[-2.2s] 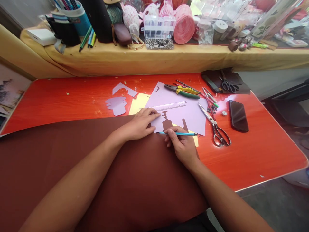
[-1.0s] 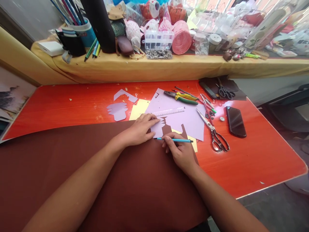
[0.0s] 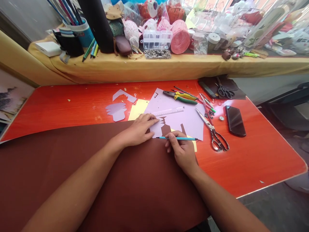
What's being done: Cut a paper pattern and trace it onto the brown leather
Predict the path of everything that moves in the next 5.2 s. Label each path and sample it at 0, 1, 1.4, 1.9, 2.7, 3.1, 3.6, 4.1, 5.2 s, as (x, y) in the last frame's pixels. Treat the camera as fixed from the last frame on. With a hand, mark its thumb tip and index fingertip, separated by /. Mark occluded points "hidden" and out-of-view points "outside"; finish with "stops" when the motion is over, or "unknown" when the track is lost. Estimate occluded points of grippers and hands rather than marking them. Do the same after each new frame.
right hand: (169, 133)/(167, 139) (172, 131)/(169, 138) (175, 130)/(170, 137) (172, 130)/(168, 137) (167, 130)/(165, 138) (165, 129)/(164, 138) (164, 130)/(164, 139) (164, 130)/(164, 140) (168, 129)/(165, 138)

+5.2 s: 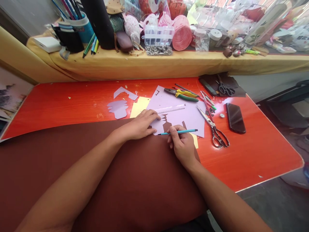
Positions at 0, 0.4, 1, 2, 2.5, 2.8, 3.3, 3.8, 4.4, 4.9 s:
right hand: (171, 125)/(168, 134) (168, 127)/(166, 136) (167, 127)/(166, 137) stops

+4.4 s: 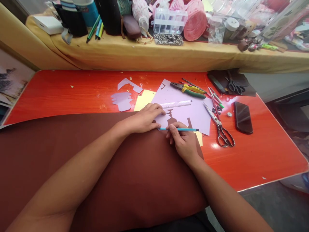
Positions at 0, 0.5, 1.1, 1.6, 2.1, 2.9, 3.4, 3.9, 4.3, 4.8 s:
blue pencil: (179, 130) (179, 129) (180, 129) (182, 129) (188, 126) (194, 119) (197, 120) (200, 121) (198, 121) (197, 120)
left hand: (161, 125)/(166, 117) (160, 125)/(166, 116) (160, 125)/(166, 116) (160, 125)/(166, 116) (160, 125)/(166, 116) (157, 125)/(164, 123) (157, 124)/(164, 123) (159, 122)/(164, 125) (160, 124)/(165, 126) (164, 127)/(164, 129)
right hand: (170, 124)/(168, 132) (171, 123)/(169, 133) (172, 123)/(170, 132) (174, 123)/(171, 131) (182, 118)/(177, 127) (194, 110)/(187, 116) (199, 112)/(190, 118) (201, 112)/(192, 119) (200, 113)/(191, 119) (199, 113)/(191, 119)

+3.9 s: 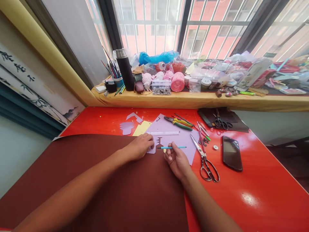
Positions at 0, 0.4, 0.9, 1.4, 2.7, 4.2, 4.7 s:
blue pencil: (173, 148) (172, 147) (171, 147) (169, 147) (160, 131) (168, 130) (167, 131)
left hand: (148, 146)/(152, 149) (149, 148)/(153, 151) (151, 151)/(152, 153) (151, 155)/(154, 151) (150, 151)/(154, 145) (152, 147)/(157, 139) (153, 147)/(157, 139)
right hand: (172, 141)/(169, 146) (171, 141)/(168, 145) (171, 141)/(168, 146) (168, 141)/(167, 146) (155, 127)/(156, 133) (164, 124)/(163, 130) (164, 124)/(162, 131)

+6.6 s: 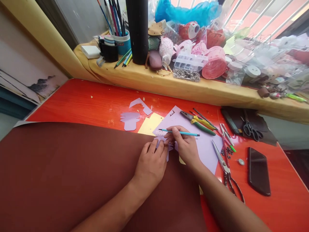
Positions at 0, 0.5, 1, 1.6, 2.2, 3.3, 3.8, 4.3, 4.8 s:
blue pencil: (179, 132) (178, 125) (181, 135) (177, 136) stops
clear plastic ruler: (169, 134) (176, 129) stops
right hand: (173, 127)/(168, 131) (173, 119)/(168, 123) (175, 129)/(170, 135) (171, 130)/(168, 138) stops

